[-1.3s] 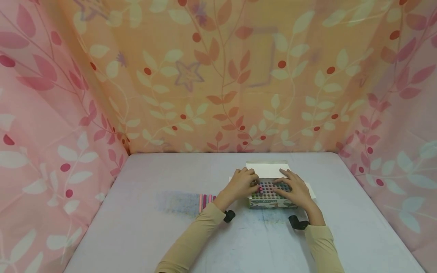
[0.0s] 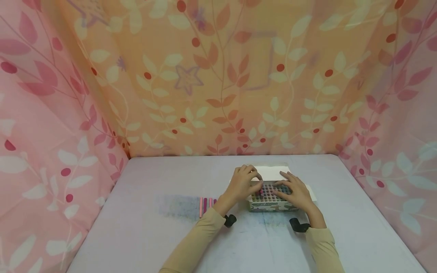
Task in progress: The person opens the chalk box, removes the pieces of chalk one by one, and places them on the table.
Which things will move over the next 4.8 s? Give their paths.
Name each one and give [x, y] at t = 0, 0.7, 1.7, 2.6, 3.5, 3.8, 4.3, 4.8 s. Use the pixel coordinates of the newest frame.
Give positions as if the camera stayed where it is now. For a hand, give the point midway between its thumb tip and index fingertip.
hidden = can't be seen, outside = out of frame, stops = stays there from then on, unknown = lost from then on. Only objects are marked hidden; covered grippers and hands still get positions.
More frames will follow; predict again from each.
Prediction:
mauve pink chalk stick: [260, 187] [247, 190] [205, 199] [196, 207] stops
left hand: [261, 183] [245, 181] [204, 194] [195, 198] [201, 190] [210, 187] [236, 187] [257, 190]

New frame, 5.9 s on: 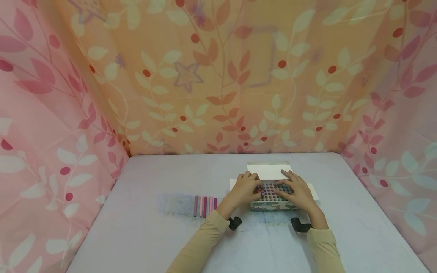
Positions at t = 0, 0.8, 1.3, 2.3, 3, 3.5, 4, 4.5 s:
dark magenta chalk stick: hidden [261, 187] [257, 187] [217, 197] [193, 206] stops
left hand: [261, 192] [263, 188] [256, 181] [213, 189] [190, 196] stops

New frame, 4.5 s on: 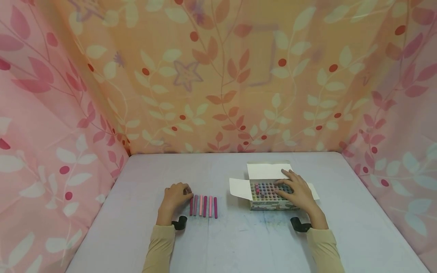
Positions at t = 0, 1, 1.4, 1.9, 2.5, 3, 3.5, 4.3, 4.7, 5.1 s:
purple chalk stick: hidden hidden hidden hidden hidden hidden [261, 189] [209, 190] [192, 193] [179, 199]
left hand: [190, 196] [213, 191] [227, 187] [253, 193] [264, 196] [263, 195] [260, 187] [205, 184] [189, 187] [177, 193]

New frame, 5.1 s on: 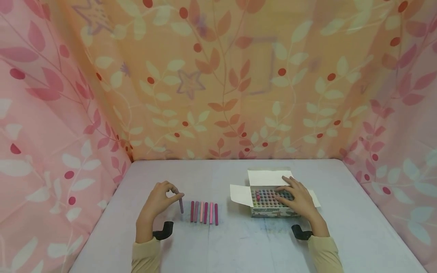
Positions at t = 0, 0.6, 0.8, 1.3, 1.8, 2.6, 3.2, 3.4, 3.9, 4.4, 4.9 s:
left hand: [179, 198] [183, 204] [186, 202] [186, 203] [186, 202] [224, 188] [251, 190] [253, 191] [256, 192] stops

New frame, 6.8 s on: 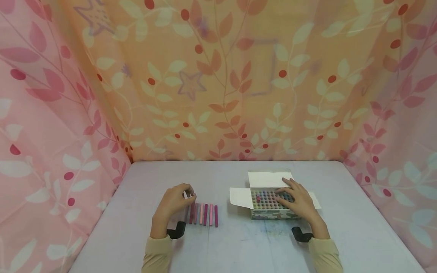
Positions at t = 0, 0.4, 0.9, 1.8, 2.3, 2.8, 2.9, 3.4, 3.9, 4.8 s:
plum chalk stick: [193, 204] [184, 210] stops
left hand: [193, 198] [182, 201] [181, 204] [182, 202] [194, 194] [220, 193] [223, 191] [243, 193] [254, 198] [257, 196]

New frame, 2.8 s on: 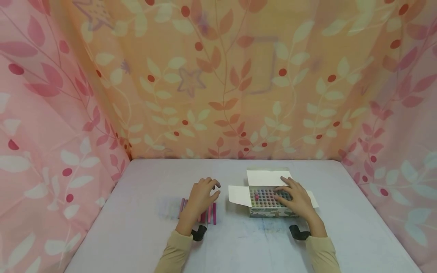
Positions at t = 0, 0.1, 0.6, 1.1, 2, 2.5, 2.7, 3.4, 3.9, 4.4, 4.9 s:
grayish violet chalk stick: hidden hidden hidden hidden hidden [255, 190] [256, 189] [238, 187] [217, 191] [199, 188] [183, 196]
left hand: [218, 191] [221, 189] [242, 192] [253, 196] [256, 195] [257, 190] [256, 188] [236, 186] [214, 190] [195, 187] [179, 193]

